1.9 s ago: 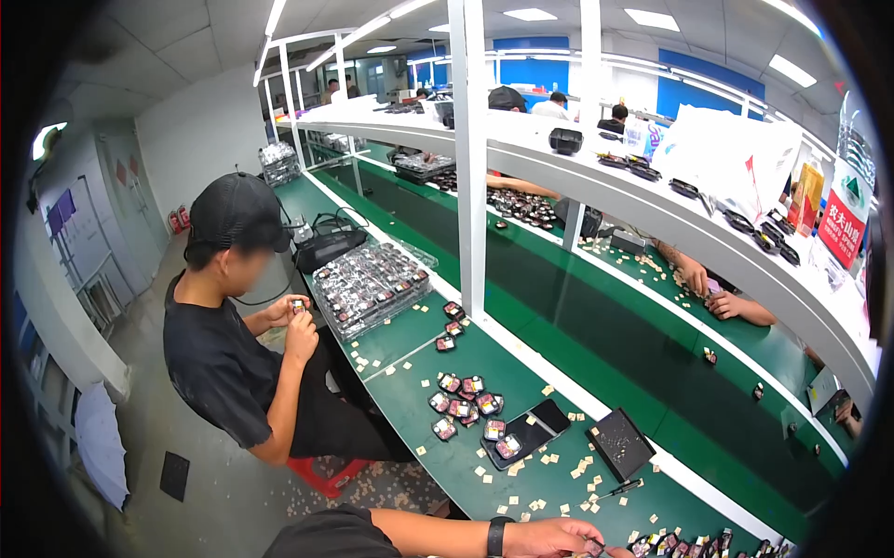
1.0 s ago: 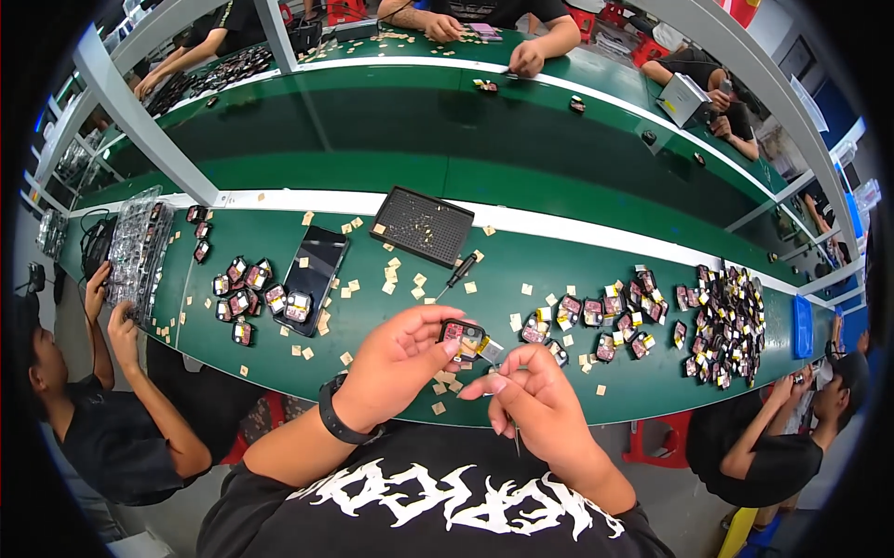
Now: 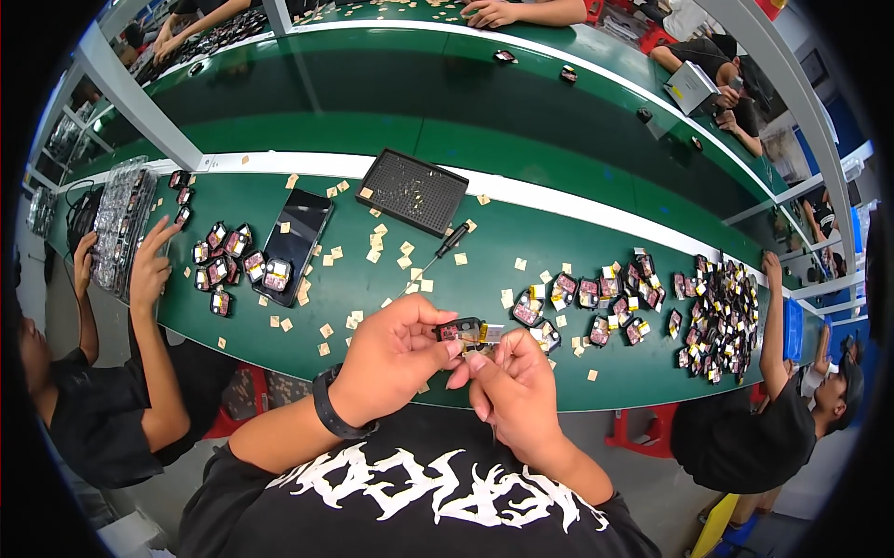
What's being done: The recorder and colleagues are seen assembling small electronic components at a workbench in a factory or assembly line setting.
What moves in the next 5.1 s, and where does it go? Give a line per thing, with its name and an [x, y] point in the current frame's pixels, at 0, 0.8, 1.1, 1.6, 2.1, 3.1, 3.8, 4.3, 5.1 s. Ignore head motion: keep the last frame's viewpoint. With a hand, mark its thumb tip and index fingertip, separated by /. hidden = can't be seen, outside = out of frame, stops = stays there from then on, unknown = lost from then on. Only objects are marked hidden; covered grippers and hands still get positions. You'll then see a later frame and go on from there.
small black electronic module with battery: [462, 332] [461, 342] [467, 343] [468, 344] [473, 350] [471, 358] [465, 376] [450, 390] [442, 393]
thin metal tweezers: [489, 398] [512, 372] hidden hidden hidden hidden hidden hidden hidden
left hand: [453, 347]/[450, 325] [458, 353]/[458, 331] [460, 355]/[460, 338] [463, 355]/[465, 341] [465, 363]/[468, 343] [461, 376]/[471, 355] [451, 390]/[465, 371] [440, 402]/[452, 385] [420, 408]/[438, 375]
right hand: [476, 355]/[497, 357] [492, 366]/[498, 346] [481, 367]/[492, 355] [479, 361]/[487, 353] [492, 363]/[494, 364] [481, 364]/[488, 351] [477, 379]/[479, 369] [461, 401]/[464, 393] [452, 406]/[458, 386]

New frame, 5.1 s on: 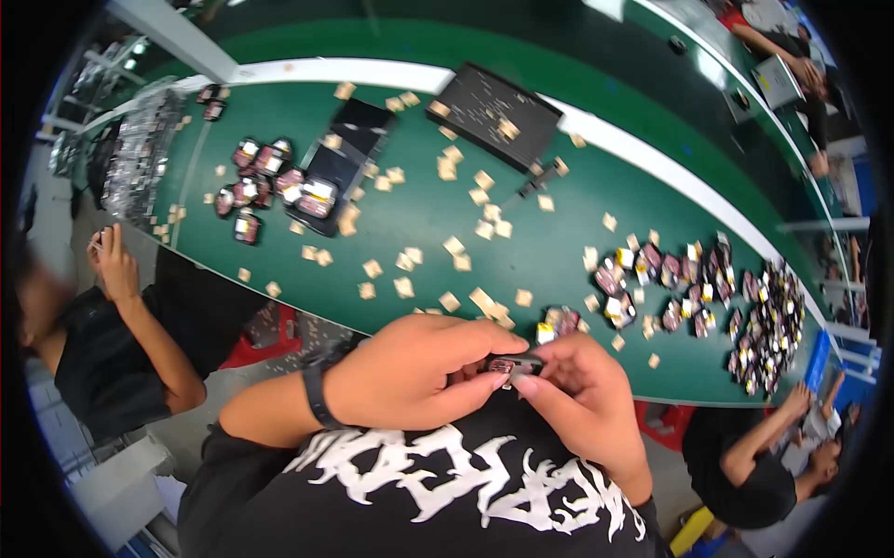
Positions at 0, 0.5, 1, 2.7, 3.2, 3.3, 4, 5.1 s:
small black electronic module with battery: [514, 367] [260, 170] hidden hidden hidden hidden hidden hidden
small black electronic module with battery: [620, 310] [620, 310] [616, 318] [595, 311] [606, 321] [619, 321] [602, 319] [581, 329]
thin metal tweezers: hidden hidden [626, 352] hidden [619, 382] [621, 383] [630, 391] hidden
small tan adhesive backing square: hidden hidden hidden hidden hidden hidden [621, 357] [614, 327]
left hand: [486, 382]/[515, 346] [264, 175]/[257, 159] unknown
right hand: [522, 383]/[532, 359] [613, 343]/[633, 312] [615, 342]/[636, 323] [624, 351]/[598, 351] [613, 350]/[612, 351] [615, 349]/[618, 350] [585, 381]/[608, 364] [597, 349]/[599, 341]

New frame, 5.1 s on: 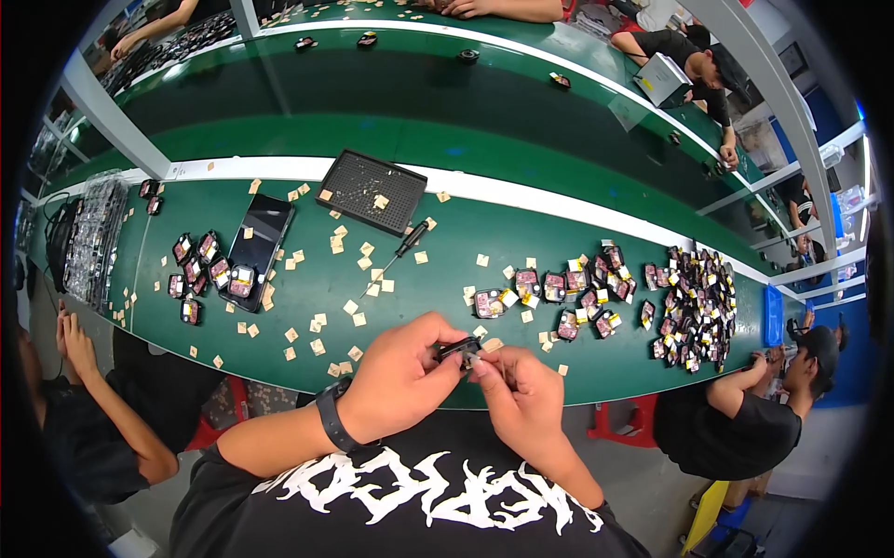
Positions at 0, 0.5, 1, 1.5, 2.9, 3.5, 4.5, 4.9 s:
small black electronic module with battery: [458, 352] [451, 346] [449, 346] [443, 340] [380, 397] [371, 378] [264, 307] [201, 241]
left hand: [456, 358]/[458, 350] [443, 351]/[447, 334] [445, 353]/[448, 337] [443, 361]/[447, 344] [376, 393]/[394, 379] [363, 383]/[378, 369] [257, 308]/[262, 297] [206, 255]/[203, 240]
right hand: [479, 366]/[482, 359] [471, 371]/[475, 363] [465, 366]/[463, 354] [456, 345]/[454, 338] [394, 426]/[398, 420] [383, 416]/[386, 406] [473, 354]/[488, 327] [522, 335]/[517, 304]

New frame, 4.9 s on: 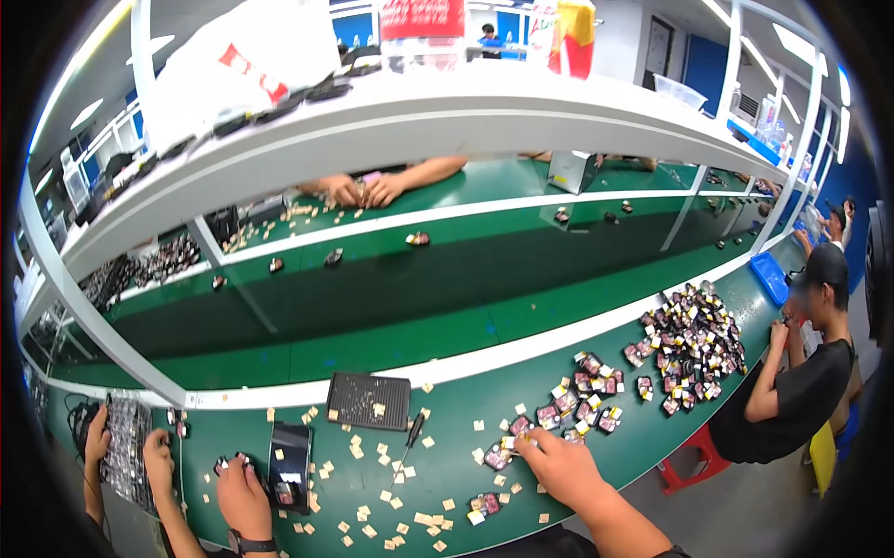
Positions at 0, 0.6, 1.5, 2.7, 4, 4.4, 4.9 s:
small black electronic module with battery: [521, 428] [488, 458] [431, 502] [470, 495] [438, 492] [451, 492] [466, 496]
left hand: [246, 474]/[239, 462] [422, 496]/[442, 490] [431, 503]/[433, 484] [455, 508]/[459, 484] [431, 494]/[426, 480] [445, 495]/[443, 479] [462, 501]/[464, 482]
right hand: [536, 464]/[519, 443] [462, 533]/[450, 524] [505, 496]/[500, 515] [484, 503]/[494, 493] [512, 499]/[474, 493] [520, 514]/[512, 501] [515, 509]/[516, 477]

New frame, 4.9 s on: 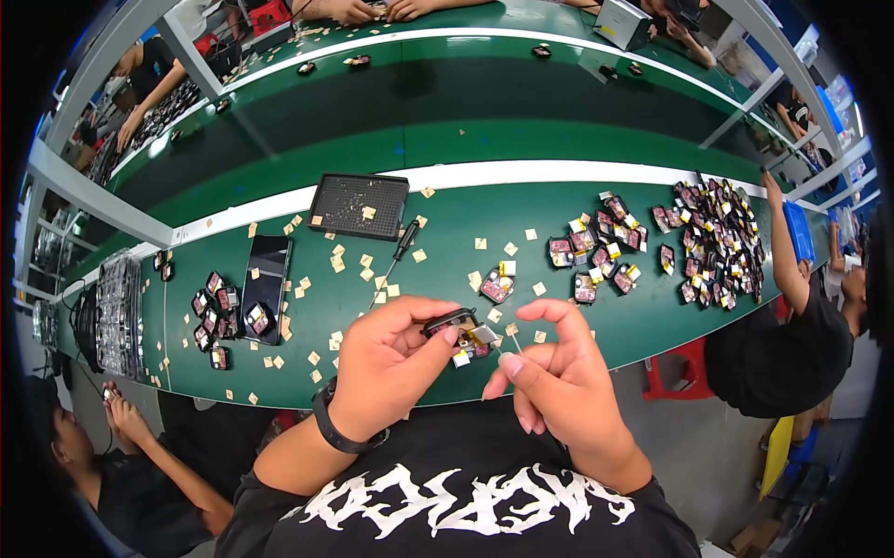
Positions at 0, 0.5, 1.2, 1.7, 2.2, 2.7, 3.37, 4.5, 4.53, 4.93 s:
small black electronic module with battery: [454, 328] [458, 333] [450, 340] [457, 341] [461, 353] [415, 342] [371, 343] [236, 310] [236, 309] hidden
small black electronic module with battery: [497, 285] [497, 285] [497, 285] [497, 285] [497, 285] [497, 285] [497, 285] [511, 291] [511, 290] [478, 310]
thin metal tweezers: [525, 374] [503, 365] hidden hidden hidden hidden hidden hidden hidden hidden
left hand: [449, 335]/[455, 308] [451, 348]/[456, 321] [445, 351]/[452, 333] [456, 354]/[461, 336] [451, 372]/[461, 353] [415, 357]/[417, 333] [374, 356]/[371, 327] [231, 334]/[228, 298] [232, 332]/[229, 297] [228, 289]/[207, 268]
right hand: [512, 358]/[520, 316] [484, 352]/[499, 323] [471, 365]/[484, 341] [473, 351]/[480, 342] [468, 357]/[478, 348] [450, 364]/[448, 341] [458, 351]/[452, 320] [516, 312]/[511, 276] [516, 313]/[511, 276] [481, 338]/[479, 296]

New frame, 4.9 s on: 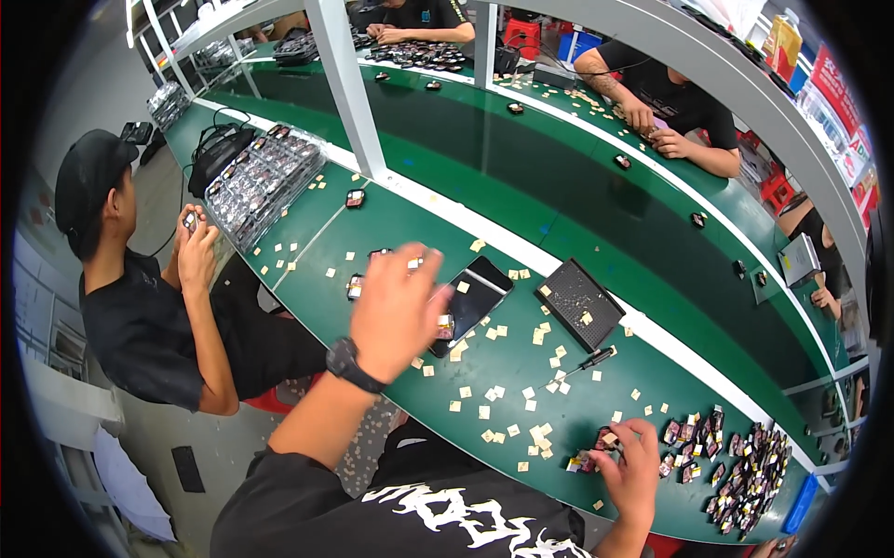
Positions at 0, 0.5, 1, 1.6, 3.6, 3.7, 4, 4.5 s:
small black electronic module with battery: [608, 439] [528, 415] [527, 405] [540, 417] [559, 428] [555, 429] [543, 436] [520, 435]
thin metal tweezers: hidden hidden hidden [569, 486] [571, 467] [572, 466] [580, 456] [553, 454]
left hand: [440, 287]/[436, 255] [523, 426]/[540, 400] [520, 416]/[536, 390] [514, 428]/[544, 398] [539, 436]/[556, 409] [538, 436]/[556, 408] [532, 441]/[549, 417] [516, 440]/[529, 425]
right hand: [591, 458]/[615, 430] [597, 456]/[581, 462] [608, 453]/[580, 497] [567, 467]/[574, 461] [565, 459]/[582, 459] [568, 460]/[586, 456] [557, 454]/[583, 428] [538, 449]/[545, 441]

